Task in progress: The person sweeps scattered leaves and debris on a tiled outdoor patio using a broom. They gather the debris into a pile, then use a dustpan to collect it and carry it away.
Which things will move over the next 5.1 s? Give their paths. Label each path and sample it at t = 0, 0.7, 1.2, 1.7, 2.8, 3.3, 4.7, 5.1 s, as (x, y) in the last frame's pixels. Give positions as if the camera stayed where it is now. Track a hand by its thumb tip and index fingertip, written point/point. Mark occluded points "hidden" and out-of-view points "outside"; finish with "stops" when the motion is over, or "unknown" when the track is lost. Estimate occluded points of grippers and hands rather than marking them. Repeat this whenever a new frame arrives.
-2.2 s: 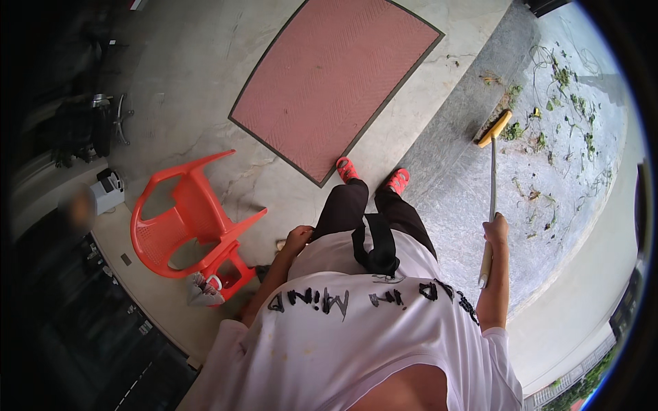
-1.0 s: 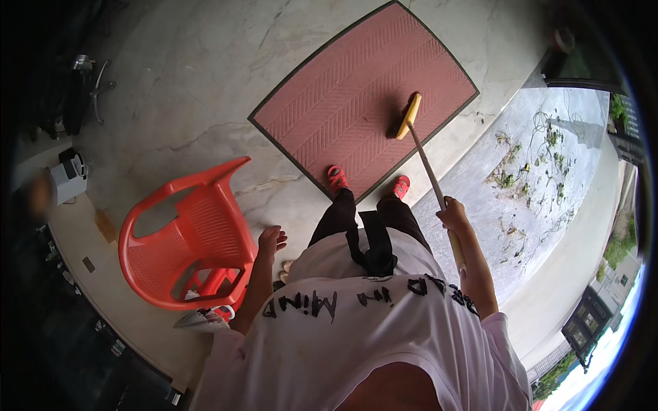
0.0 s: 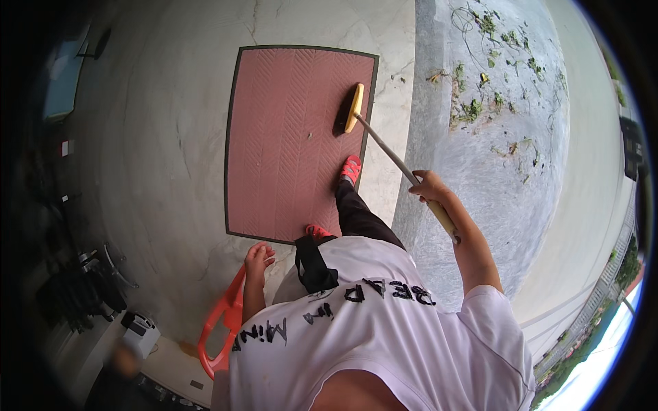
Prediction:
broom with yellow head and metal handle: (393, 157) (399, 107) (463, 66) (401, 18) (465, 7) (456, 89) (478, 54) (527, 54)
pile of green leaves and stems: (470, 111) (470, 111) (470, 111) (470, 111) (470, 111) (470, 111) (470, 111) (534, 70)
left hand: (262, 247)/(265, 243) (252, 199)/(254, 197) (230, 69)/(234, 71) (271, 8)/(271, 12) outside outside outside outside
right hand: (412, 191)/(413, 175) (419, 161)/(416, 146) (458, 95)/(460, 90) (418, 51)/(417, 51) (461, 17)/(462, 19) (399, 54)/(402, 62) (463, 33)/(463, 35) (517, 37)/(515, 38)

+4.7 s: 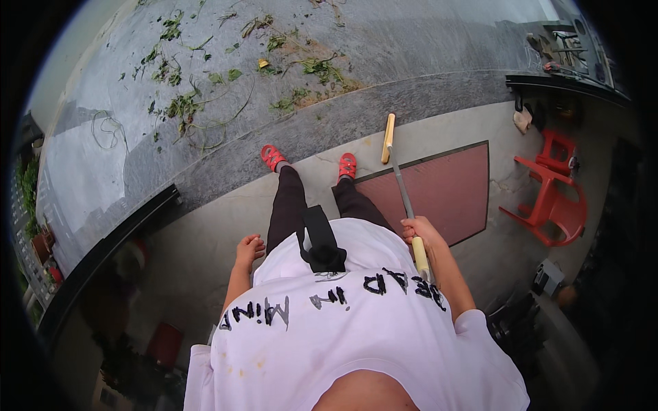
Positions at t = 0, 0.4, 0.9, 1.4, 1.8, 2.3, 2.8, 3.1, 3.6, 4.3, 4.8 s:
broom with yellow head and metal handle: (401, 187) (336, 119) (372, 87) (384, 71) (352, 63) (311, 75) (279, 98) (291, 108) (308, 104) (386, 69) (399, 59)
pile of green leaves and stems: (320, 72) (286, 60) (303, 52) (303, 52) (287, 58) (277, 69) (272, 81) (273, 67) stops
left hand: (257, 238)/(259, 235) (200, 204)/(204, 201) (219, 210)/(222, 208) (261, 159)/(264, 158) (258, 192)/(260, 191) (234, 194)/(238, 192) (229, 226)/(232, 224) (224, 227)/(227, 224) (229, 231)/(232, 229) (271, 187)/(273, 186) (300, 152)/(301, 152)
right hand: (403, 221)/(409, 223) (359, 170)/(355, 166) (380, 123)/(385, 124) (416, 118)/(417, 114) (386, 90)/(382, 91) (345, 93)/(345, 94) (305, 114)/(301, 116) (322, 142)/(326, 140) (340, 146)/(341, 143) (428, 112)/(424, 111) (412, 85)/(423, 83)

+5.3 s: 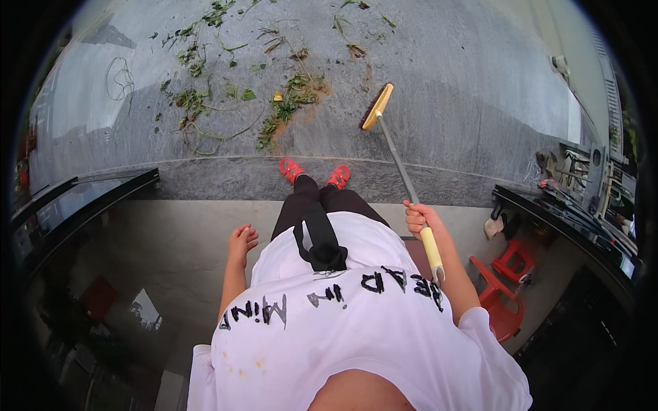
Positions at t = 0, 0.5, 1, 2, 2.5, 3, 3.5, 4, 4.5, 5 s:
broom with yellow head and metal handle: (399, 164) (369, 95) (354, 70) (302, 134) (308, 125) (329, 133) (344, 85) (353, 112) (376, 69) (308, 137)
pile of green leaves and stems: (289, 104) (289, 104) (289, 104) (289, 104) (289, 104) (289, 104) (285, 86) (286, 48) stops
left hand: (247, 229)/(250, 226) (239, 250)/(241, 247) (332, 210)/(330, 209) (334, 239)/(334, 235) (350, 245)/(350, 241) (342, 239)/(342, 235) (341, 236)/(341, 232) (341, 227)/(341, 224) (338, 220)/(338, 216) (340, 231)/(340, 228)
right hand: (412, 206)/(409, 204) (378, 106)/(380, 108) (413, 88)/(411, 88) (350, 124)/(352, 119) (357, 120)/(356, 117) (392, 121)/(392, 117) (388, 85)/(391, 80) (404, 109)/(403, 107) (423, 78)/(423, 71) (341, 133)/(343, 129)

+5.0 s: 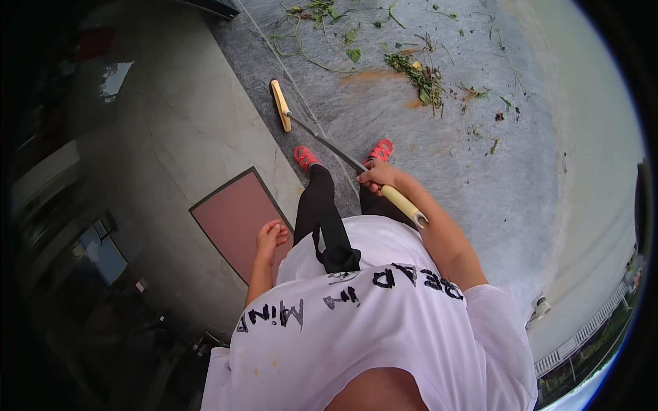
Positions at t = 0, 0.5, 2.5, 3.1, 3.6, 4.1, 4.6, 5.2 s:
broom with yellow head and metal handle: (339, 152) (417, 123) (316, 122) (300, 157) (392, 210) (263, 89) (315, 54) outside
pile of green leaves and stems: (421, 79) (407, 76) (432, 78) stops
left hand: (278, 225)/(280, 222) (274, 215)/(277, 213) (216, 185)/(220, 183) (220, 210)/(224, 207) (238, 215)/(240, 212) (204, 161)/(209, 160) (171, 136)/(175, 136) (169, 80)/(174, 80)
right hand: (360, 179)/(365, 179) (426, 168)/(431, 169) (341, 175)/(351, 175) (310, 193)/(316, 196) (372, 258)/(380, 261) (270, 140)/(278, 144) (316, 87)/(323, 91) (249, 5)/(257, 5)

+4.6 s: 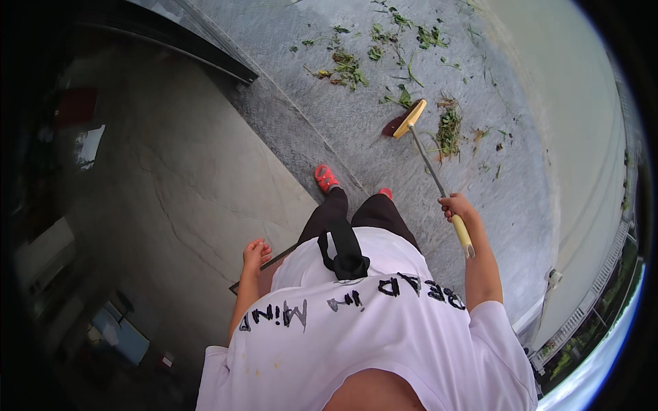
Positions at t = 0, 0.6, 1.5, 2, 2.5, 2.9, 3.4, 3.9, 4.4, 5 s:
broom with yellow head and metal handle: (430, 166) (356, 77) (422, 55) (303, 25) (397, 31) outside outside (471, 57) outside outside
pile of green leaves and stems: (448, 130) (448, 130) (448, 130) (448, 130) (448, 130) (448, 130) (448, 130) (464, 39) (464, 127) (464, 127)
left hand: (262, 242)/(264, 240) (259, 184)/(261, 182) (257, 130)/(260, 131) (209, 140)/(213, 141) (199, 105)/(203, 106) (212, 81)/(215, 83) (260, 33)/(262, 37) outside outside outside
right hand: (439, 199)/(445, 202) (382, 116)/(388, 116) (440, 98)/(445, 99) (318, 44)/(325, 47) (393, 61)/(399, 62) outside/(310, 2) outside (469, 69)/(472, 73) outside outside

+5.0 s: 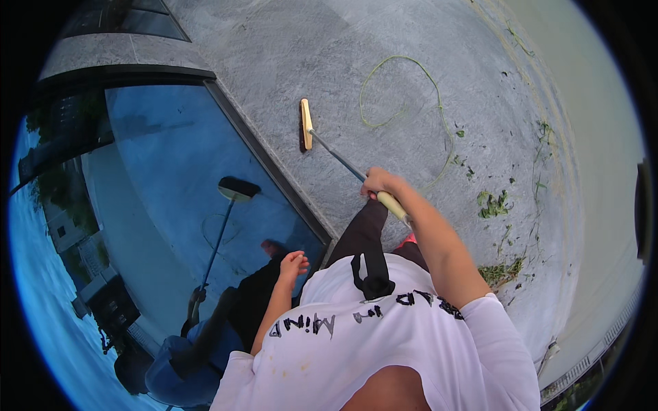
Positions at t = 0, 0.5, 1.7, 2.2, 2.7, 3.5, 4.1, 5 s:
broom with yellow head and metal handle: (344, 162) (480, 211) (470, 237) (491, 265) (541, 195) (587, 150) (580, 219) (562, 211)
left hand: (301, 255)/(303, 253) (331, 205)/(333, 202) (370, 257)/(369, 252) (331, 204)/(331, 202) (359, 123)/(359, 123) (530, 76)/(525, 77) (482, 30)/(478, 32) (499, 67)/(493, 68)
right hand: (365, 193)/(370, 194) (471, 240)/(471, 238) (460, 271)/(463, 269) (477, 292)/(477, 292) (524, 230)/(526, 234) (583, 163)/(583, 166) (568, 221)/(567, 225) (553, 217)/(551, 221)

